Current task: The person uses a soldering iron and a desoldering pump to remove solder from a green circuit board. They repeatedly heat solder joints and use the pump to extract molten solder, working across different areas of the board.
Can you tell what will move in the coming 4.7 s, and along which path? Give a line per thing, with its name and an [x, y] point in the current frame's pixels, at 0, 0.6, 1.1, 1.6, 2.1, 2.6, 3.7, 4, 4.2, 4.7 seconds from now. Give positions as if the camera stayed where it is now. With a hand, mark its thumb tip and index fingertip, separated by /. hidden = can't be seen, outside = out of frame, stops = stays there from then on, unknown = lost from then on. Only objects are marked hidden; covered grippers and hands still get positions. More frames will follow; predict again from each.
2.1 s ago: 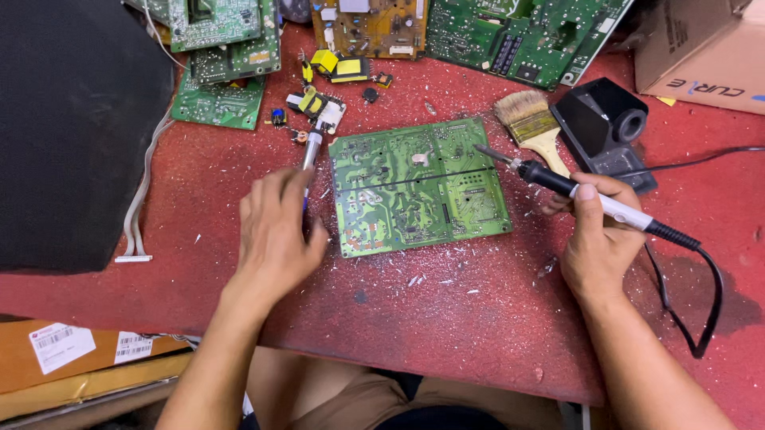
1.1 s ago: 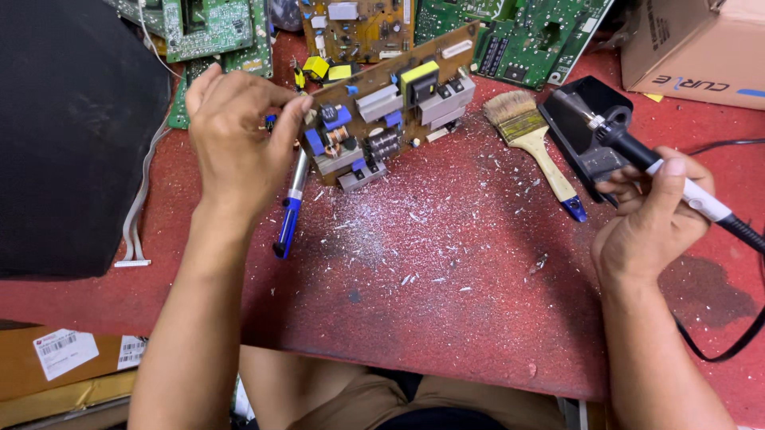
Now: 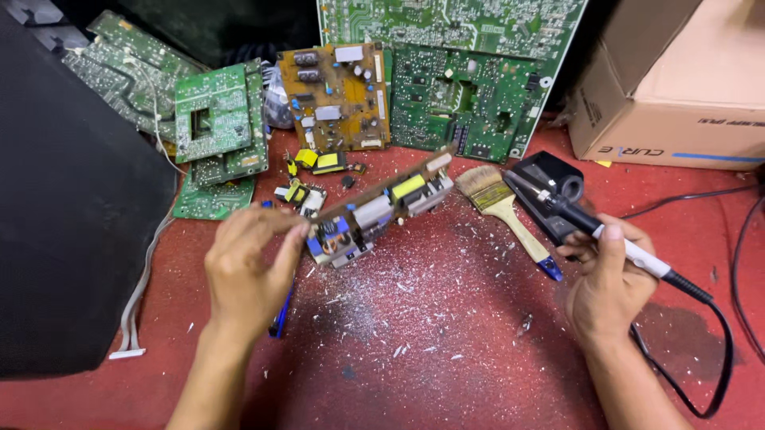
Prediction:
green circuit board with black stripe: [380, 207] [418, 263] [414, 264] [404, 234] [399, 203] [404, 231] [406, 261] stops
soldering iron: [601, 232] [607, 233] [590, 240] [628, 234] [633, 236] [635, 234] [561, 249] [546, 252] stops
blue and silver desoldering pump: [286, 299] [286, 299] [286, 299] [286, 299] [286, 299] [286, 299] [260, 246] [254, 189] [315, 185] [336, 211]
left hand: [307, 228]/[300, 225] [387, 345]/[379, 343] [395, 341]/[374, 310] [353, 263]/[329, 255] [339, 199]/[327, 194] [359, 263]/[341, 257] [272, 260]/[260, 252] [245, 188]/[278, 172] [334, 188]/[328, 173] [335, 214]/[355, 181]
right hand: [616, 228]/[608, 224] [622, 229]/[613, 224] [607, 231]/[587, 230] [660, 220]/[624, 225] [667, 222]/[629, 226] [670, 221]/[630, 224] [576, 230]/[541, 237] [521, 244]/[527, 233] [534, 237]/[531, 235] [547, 232]/[530, 238]

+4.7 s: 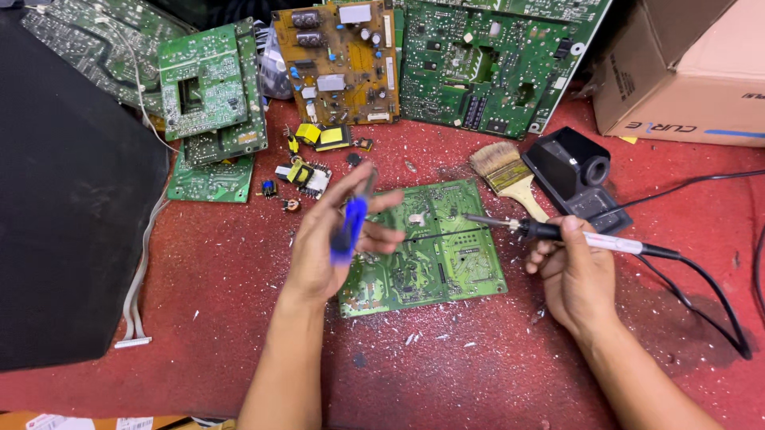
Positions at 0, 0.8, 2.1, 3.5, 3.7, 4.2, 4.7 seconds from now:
soldering iron: [568, 235] [542, 251] [554, 245] [563, 243] [555, 247] [537, 255] [536, 262]
blue and silver desoldering pump: [355, 215] [311, 186] [289, 203] [320, 219] [335, 216] [354, 217] [348, 216]
left hand: [345, 204]/[366, 166] [323, 190]/[322, 168] [279, 198]/[307, 183] [284, 204]/[322, 185] [302, 205]/[339, 191] [327, 207]/[365, 199] [331, 207]/[366, 197]
right hand: [569, 218]/[549, 222] [533, 237]/[521, 242] [550, 230]/[537, 231] [556, 227]/[540, 233] [545, 233]/[534, 236] [522, 246]/[514, 248] [515, 255]/[511, 254]

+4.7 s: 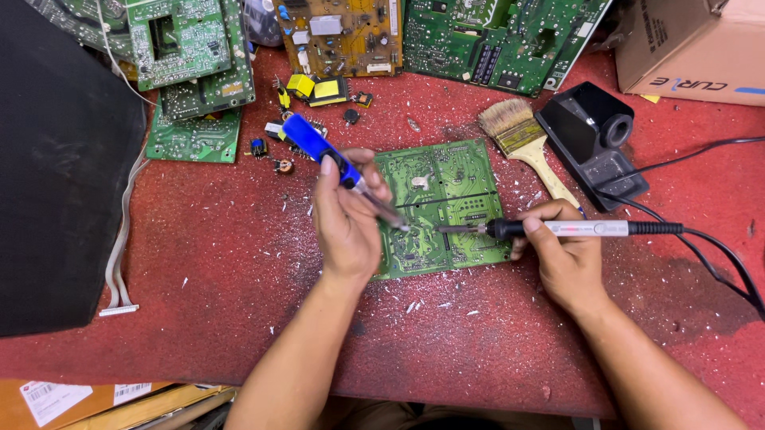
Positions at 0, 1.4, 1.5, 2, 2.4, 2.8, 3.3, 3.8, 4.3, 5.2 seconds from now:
green circuit board with black stripe: [428, 209] [414, 192] stops
soldering iron: [549, 228] [531, 174] [527, 173] [519, 166] [510, 178] [501, 190] [564, 196] [564, 202] [580, 210] [567, 193]
blue and silver desoldering pump: [349, 174] [375, 186] [375, 188] [375, 189] [374, 190] [372, 190] stops
left hand: [329, 164]/[368, 154] [426, 259]/[387, 129] [425, 258]/[384, 127] [427, 258]/[382, 130] [427, 259]/[382, 133] [428, 258]/[378, 132] stops
right hand: [526, 220]/[522, 220] [509, 169]/[512, 177] [502, 172]/[509, 178] [491, 173]/[497, 169] [478, 192]/[488, 175] [471, 199]/[480, 187] [552, 184]/[550, 186] [548, 188]/[544, 194] [568, 195]/[562, 206] [560, 177]/[550, 183]

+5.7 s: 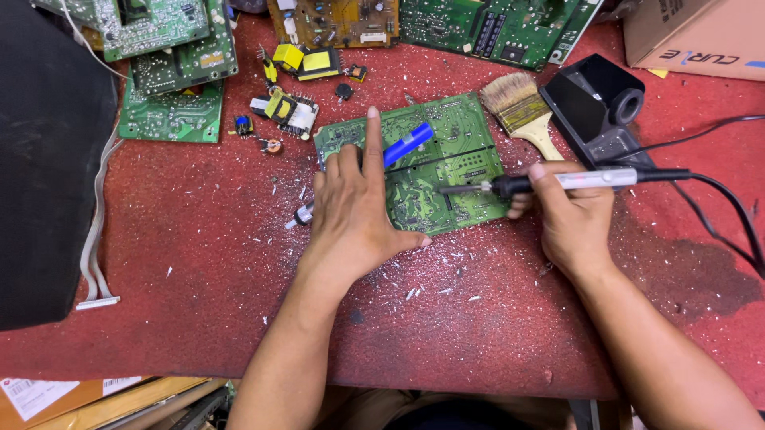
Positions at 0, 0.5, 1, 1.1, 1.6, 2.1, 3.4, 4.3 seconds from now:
green circuit board with black stripe: [416, 171] [416, 171] [417, 170] [417, 169] [416, 170] [417, 171] [417, 171] [422, 144]
soldering iron: [549, 182] [555, 185] [547, 183] [557, 185] [545, 181] [558, 184] [564, 187] [633, 158]
blue and silver desoldering pump: [362, 174] [362, 174] [362, 173] [362, 173] [361, 173] [361, 175] [360, 176] [367, 151]
left hand: [429, 243]/[368, 109] [429, 244]/[368, 109] [431, 244]/[368, 108] [430, 243]/[369, 109] [430, 244]/[369, 110] [429, 242]/[368, 109] [430, 244]/[367, 111] [426, 200]/[363, 86]
right hand: [535, 168]/[529, 173] [541, 167]/[535, 179] [532, 167]/[527, 174] [541, 167]/[533, 181] [531, 167]/[525, 171] [540, 167]/[536, 182] [547, 170]/[541, 187] [647, 145]/[625, 150]

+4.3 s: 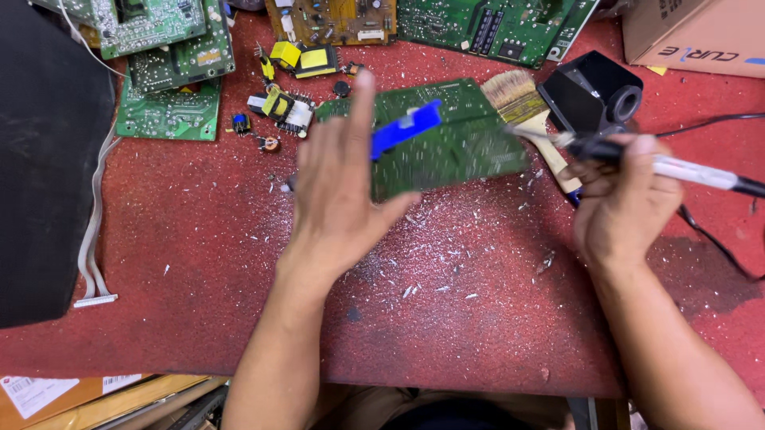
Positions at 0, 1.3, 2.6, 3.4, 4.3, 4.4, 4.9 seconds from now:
green circuit board with black stripe: [418, 141] [375, 104] [412, 141] [413, 155] stops
soldering iron: [630, 155] [592, 184] [565, 159] [549, 197] [540, 188] [549, 193] [552, 194]
blue and silver desoldering pump: [363, 148] [221, 105] [300, 174] [332, 189] stops
left hand: [423, 198]/[358, 83] [325, 115]/[202, 72] [372, 208]/[283, 95] [394, 235]/[336, 112] stops
right hand: [644, 142]/[623, 147] [568, 181]/[573, 154] [561, 149]/[543, 142] [528, 183]/[530, 184] [515, 177]/[518, 173] [529, 179]/[529, 180] [531, 179]/[532, 183]

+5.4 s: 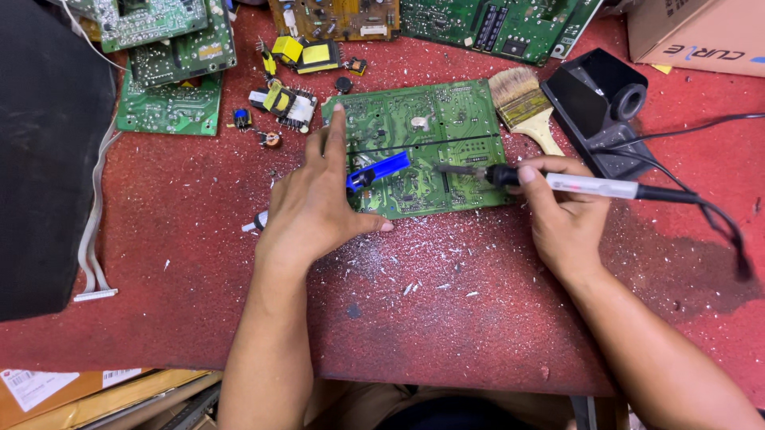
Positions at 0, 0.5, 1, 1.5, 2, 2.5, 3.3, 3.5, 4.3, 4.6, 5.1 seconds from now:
soldering iron: [547, 180] [546, 185] [559, 188] [552, 180] [546, 181] [557, 189] [557, 191] [546, 183] [550, 188] [575, 172] [583, 181]
right hand: [526, 169]/[526, 167] [524, 172]/[526, 169] [539, 170]/[539, 179] [532, 167]/[531, 166] [522, 170]/[526, 167] [535, 172]/[538, 180] [536, 175]/[537, 181] [524, 170]/[525, 169] [528, 172]/[530, 175] [562, 154]/[562, 160] [568, 161]/[565, 169]

